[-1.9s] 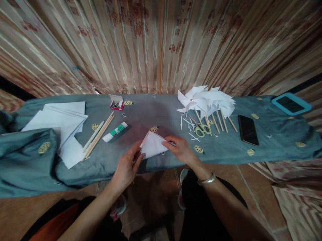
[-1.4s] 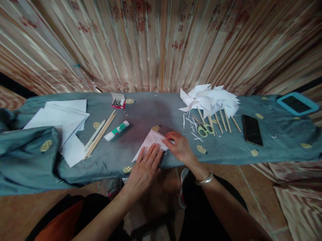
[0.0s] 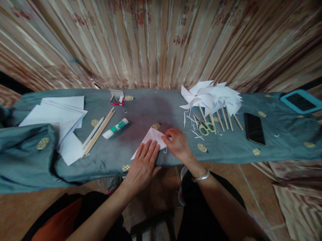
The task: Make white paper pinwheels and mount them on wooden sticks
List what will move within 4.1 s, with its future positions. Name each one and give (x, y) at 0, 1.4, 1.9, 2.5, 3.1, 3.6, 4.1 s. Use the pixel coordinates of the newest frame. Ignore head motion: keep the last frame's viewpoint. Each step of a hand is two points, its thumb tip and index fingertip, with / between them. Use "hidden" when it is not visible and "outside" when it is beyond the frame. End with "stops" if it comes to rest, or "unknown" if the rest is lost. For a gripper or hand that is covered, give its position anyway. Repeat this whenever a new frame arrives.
left hand: (160, 165)/(160, 146) (160, 166)/(159, 147) (159, 165)/(160, 147) (127, 183)/(129, 163) (127, 164)/(120, 144) (143, 142)/(145, 139) (140, 139)/(140, 136)
right hand: (163, 136)/(164, 139) (176, 143)/(180, 128) (169, 151)/(161, 151) (170, 151)/(163, 151) (164, 143)/(163, 142) (172, 139)/(170, 139) (173, 133)/(165, 127)

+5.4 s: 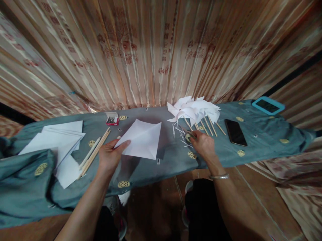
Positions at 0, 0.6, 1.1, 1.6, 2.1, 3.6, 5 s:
square white paper sheet: (141, 139) (126, 130) (129, 130) (134, 131) (135, 131) (135, 133) (143, 138)
green-handled scissors: (189, 136) (159, 159) (157, 164) stops
left hand: (132, 141)/(129, 140) (113, 136)/(112, 137) (117, 137)/(116, 137) (124, 137)/(121, 136) (125, 137)/(122, 137) (124, 138)/(122, 137) (134, 142)/(132, 142)
right hand: (192, 137)/(191, 135) (159, 157)/(152, 158) (158, 170)/(149, 164) (158, 169)/(149, 164) (158, 168)/(150, 164) (154, 170)/(150, 166) (156, 169)/(155, 167)

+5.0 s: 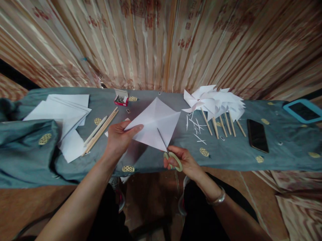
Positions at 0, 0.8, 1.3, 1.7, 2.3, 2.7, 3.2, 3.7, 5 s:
square white paper sheet: (154, 123) (155, 124) (153, 119) (157, 123) (157, 125) (157, 125) (158, 125) (143, 119) (156, 126)
green-handled scissors: (169, 154) (170, 154) (170, 155) (171, 155) (171, 155) (171, 155) (171, 154) (186, 162) (183, 128)
left hand: (143, 126)/(141, 126) (145, 127)/(142, 126) (142, 125)/(141, 125) (146, 128)/(144, 127) (146, 129)/(144, 129) (147, 129)/(144, 130) (148, 129)/(145, 129) (134, 124)/(130, 122) (166, 142)/(161, 135)
right hand: (167, 161)/(164, 157) (167, 159)/(164, 156) (167, 160)/(163, 155) (167, 161)/(163, 156) (168, 160)/(164, 155) (167, 159)/(165, 156) (166, 157)/(166, 159) (182, 173)/(177, 165) (168, 134)/(173, 126)

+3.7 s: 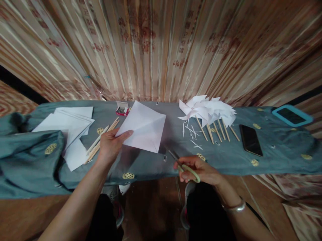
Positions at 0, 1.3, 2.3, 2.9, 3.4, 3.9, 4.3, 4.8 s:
square white paper sheet: (143, 127) (155, 133) (129, 119) (142, 121) stops
green-handled scissors: (183, 166) (178, 134) (157, 168) stops
left hand: (134, 132)/(131, 130) (164, 148)/(159, 141) (137, 130)/(130, 117) (148, 133)/(143, 125) stops
right hand: (179, 177)/(175, 170) (166, 140)/(170, 133) (147, 175)/(149, 167) (149, 174)/(147, 170) (149, 174)/(147, 169) (148, 173)/(147, 169) (146, 175)/(147, 168) (145, 174)/(148, 168)

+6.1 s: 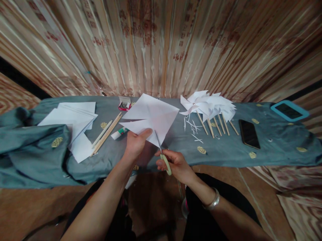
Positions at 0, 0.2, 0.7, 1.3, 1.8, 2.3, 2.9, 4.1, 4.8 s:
square white paper sheet: (150, 118) (150, 119) (153, 120) (154, 121) (155, 123) (156, 123) (156, 123) (138, 122) (166, 145)
green-handled scissors: (163, 155) (162, 155) (164, 154) (165, 154) (166, 152) (165, 152) (166, 152) (186, 147) (189, 137)
left hand: (153, 129)/(150, 127) (153, 129)/(150, 128) (155, 131)/(152, 130) (156, 134)/(152, 130) (158, 134)/(154, 131) (159, 134)/(154, 131) (158, 135)/(153, 131) (144, 133)/(138, 128) (158, 148)/(154, 145)
right hand: (155, 162)/(155, 158) (154, 163)/(156, 157) (156, 161)/(156, 156) (156, 159)/(156, 156) (157, 157)/(159, 158) (157, 157)/(160, 159) (157, 158)/(159, 157) (180, 150)/(175, 148) (180, 144)/(180, 137)

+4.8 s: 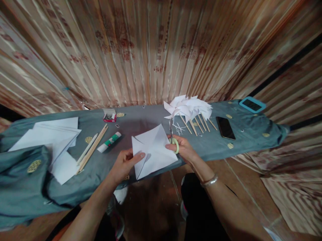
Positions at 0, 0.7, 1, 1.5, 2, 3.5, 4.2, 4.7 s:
square white paper sheet: (153, 151) (140, 130) (136, 132) (128, 125) (131, 126) stops
green-handled scissors: (173, 139) (165, 134) (158, 137) (158, 152) (155, 157) stops
left hand: (145, 154)/(141, 153) (141, 140)/(142, 139) (130, 136)/(129, 130) (121, 130)/(121, 124) (124, 130)/(125, 125) stops
right hand: (164, 147)/(165, 140) (154, 136)/(157, 135) (149, 138)/(151, 137) (153, 153)/(148, 155) (148, 163)/(147, 163) (149, 162)/(148, 163) (148, 165)/(148, 162) (147, 166)/(148, 162)

